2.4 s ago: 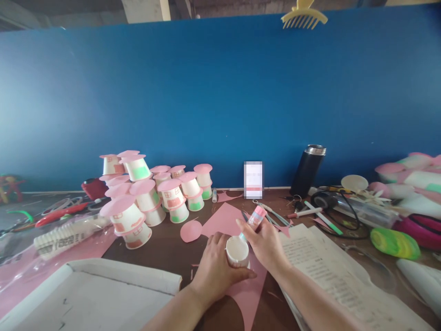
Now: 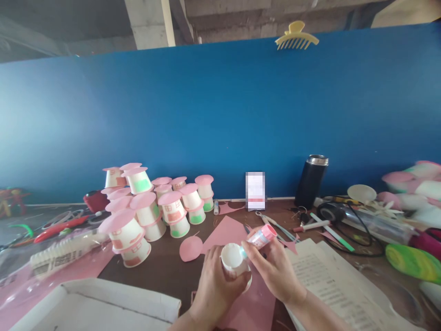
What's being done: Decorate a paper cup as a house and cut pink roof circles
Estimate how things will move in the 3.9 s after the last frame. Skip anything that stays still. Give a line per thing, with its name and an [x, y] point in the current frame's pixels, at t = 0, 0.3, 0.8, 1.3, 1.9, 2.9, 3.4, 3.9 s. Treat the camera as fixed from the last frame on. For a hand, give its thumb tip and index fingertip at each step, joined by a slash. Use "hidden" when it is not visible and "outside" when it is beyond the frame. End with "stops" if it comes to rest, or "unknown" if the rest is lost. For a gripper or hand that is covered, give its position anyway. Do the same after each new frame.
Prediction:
white paper cup: [234, 261] [237, 264] [238, 273] [235, 273] [239, 269] [242, 270] stops
pink glue stick: [260, 239] [263, 234] [244, 248] [240, 250] [272, 223] [353, 178] [336, 234] hidden
left hand: [240, 268]/[234, 254] [243, 275]/[235, 256] [243, 283]/[241, 264] [241, 283]/[242, 268] [247, 286]/[239, 263] [246, 284]/[240, 260] [246, 281]/[238, 259] [253, 291]/[238, 255]
right hand: [244, 240]/[249, 250] [249, 232]/[254, 241] [235, 255]/[245, 259] [233, 257]/[241, 262] [263, 224]/[261, 227] [358, 170]/[351, 171] [322, 234]/[347, 247] [311, 224]/[318, 219]

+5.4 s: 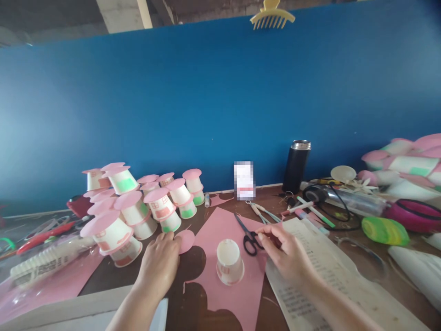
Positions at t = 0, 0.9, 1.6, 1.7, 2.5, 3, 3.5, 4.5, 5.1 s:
white paper cup: [229, 261] [229, 261] [229, 261] [229, 261] [229, 261] [229, 261] [224, 274] stops
pink paper circle: [184, 241] [216, 229] [228, 247] [229, 249] [229, 254] stops
left hand: [171, 252]/[179, 250] [201, 240]/[204, 239] [207, 252]/[211, 254] [207, 252]/[212, 257] [206, 253]/[209, 259] [193, 251]/[209, 241] [211, 234]/[210, 249] [213, 241]/[207, 249] [213, 248]/[205, 252]
right hand: [259, 233]/[256, 236] [258, 237]/[253, 239] [255, 240]/[250, 240] [255, 240]/[250, 239] [255, 247]/[247, 239] [246, 271]/[240, 231] [237, 277]/[241, 226] [231, 269]/[236, 226] [231, 268]/[236, 227]

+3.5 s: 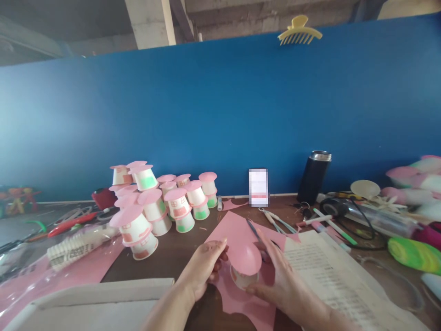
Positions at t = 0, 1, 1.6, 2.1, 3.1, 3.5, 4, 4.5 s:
left hand: [229, 237]/[226, 252] [231, 244]/[223, 252] [231, 251]/[221, 254] [233, 243]/[225, 251] [230, 249]/[222, 252] [231, 252]/[224, 253] [233, 254]/[226, 255] [234, 257]/[227, 258]
right hand: [252, 284]/[257, 232] [246, 275]/[251, 232] stops

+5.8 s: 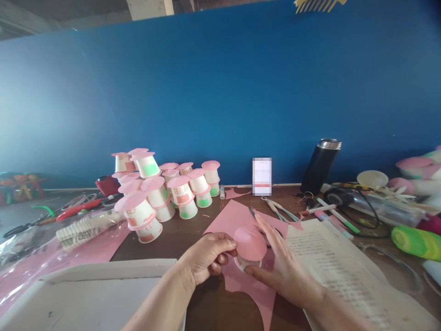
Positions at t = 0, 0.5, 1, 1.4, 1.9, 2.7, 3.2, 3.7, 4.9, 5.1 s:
left hand: [239, 245]/[231, 246] [247, 247]/[234, 251] [249, 250]/[236, 254] [247, 242]/[235, 252] [248, 243]/[234, 252] [247, 242]/[234, 251] [247, 243]/[234, 251] [248, 244]/[235, 252] [252, 249]/[237, 255] [251, 249]/[236, 256]
right hand: [250, 261]/[256, 218] [247, 259]/[257, 214] [247, 257]/[257, 214] [248, 258]/[256, 216] [247, 271]/[252, 223] [247, 267]/[247, 228] [246, 267]/[248, 226] [240, 275]/[239, 230] [254, 249]/[257, 219] [255, 246]/[259, 218]

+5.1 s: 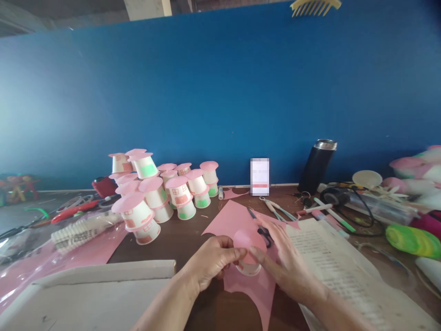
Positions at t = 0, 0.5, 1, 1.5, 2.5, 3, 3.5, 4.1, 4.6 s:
left hand: [250, 248]/[234, 256] [250, 245]/[235, 256] [241, 233]/[230, 250] [242, 234]/[230, 249] [240, 238]/[249, 230] [242, 239]/[248, 230] [241, 238]/[247, 230] [239, 244]/[245, 243] [242, 254]/[246, 258]
right hand: [253, 246]/[257, 218] [261, 236]/[260, 216] [265, 242]/[255, 223] [256, 249]/[250, 223] [249, 260]/[250, 223] [248, 265]/[257, 219] [254, 268]/[259, 224] [258, 265]/[257, 229] [259, 269]/[258, 235]

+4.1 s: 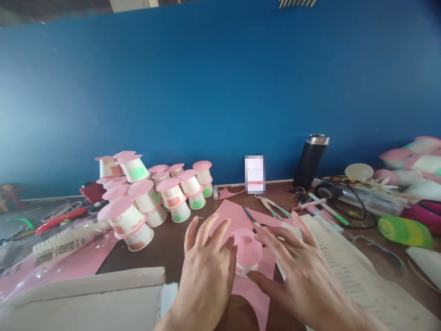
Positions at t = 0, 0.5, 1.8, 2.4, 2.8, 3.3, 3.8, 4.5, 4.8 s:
left hand: [233, 246]/[240, 244] [237, 256]/[241, 260] [249, 269]/[252, 262] [246, 269]/[249, 260] [241, 269]/[243, 251] [236, 263]/[241, 247] [231, 259]/[239, 241] [232, 254]/[238, 233] [222, 255]/[235, 227]
right hand: [253, 266]/[251, 229] [254, 271]/[252, 235] [259, 279]/[246, 250] [258, 275]/[248, 247] [261, 271]/[252, 245] [259, 265]/[254, 237] [257, 269]/[253, 228] [246, 279]/[249, 223] [243, 280]/[250, 220]

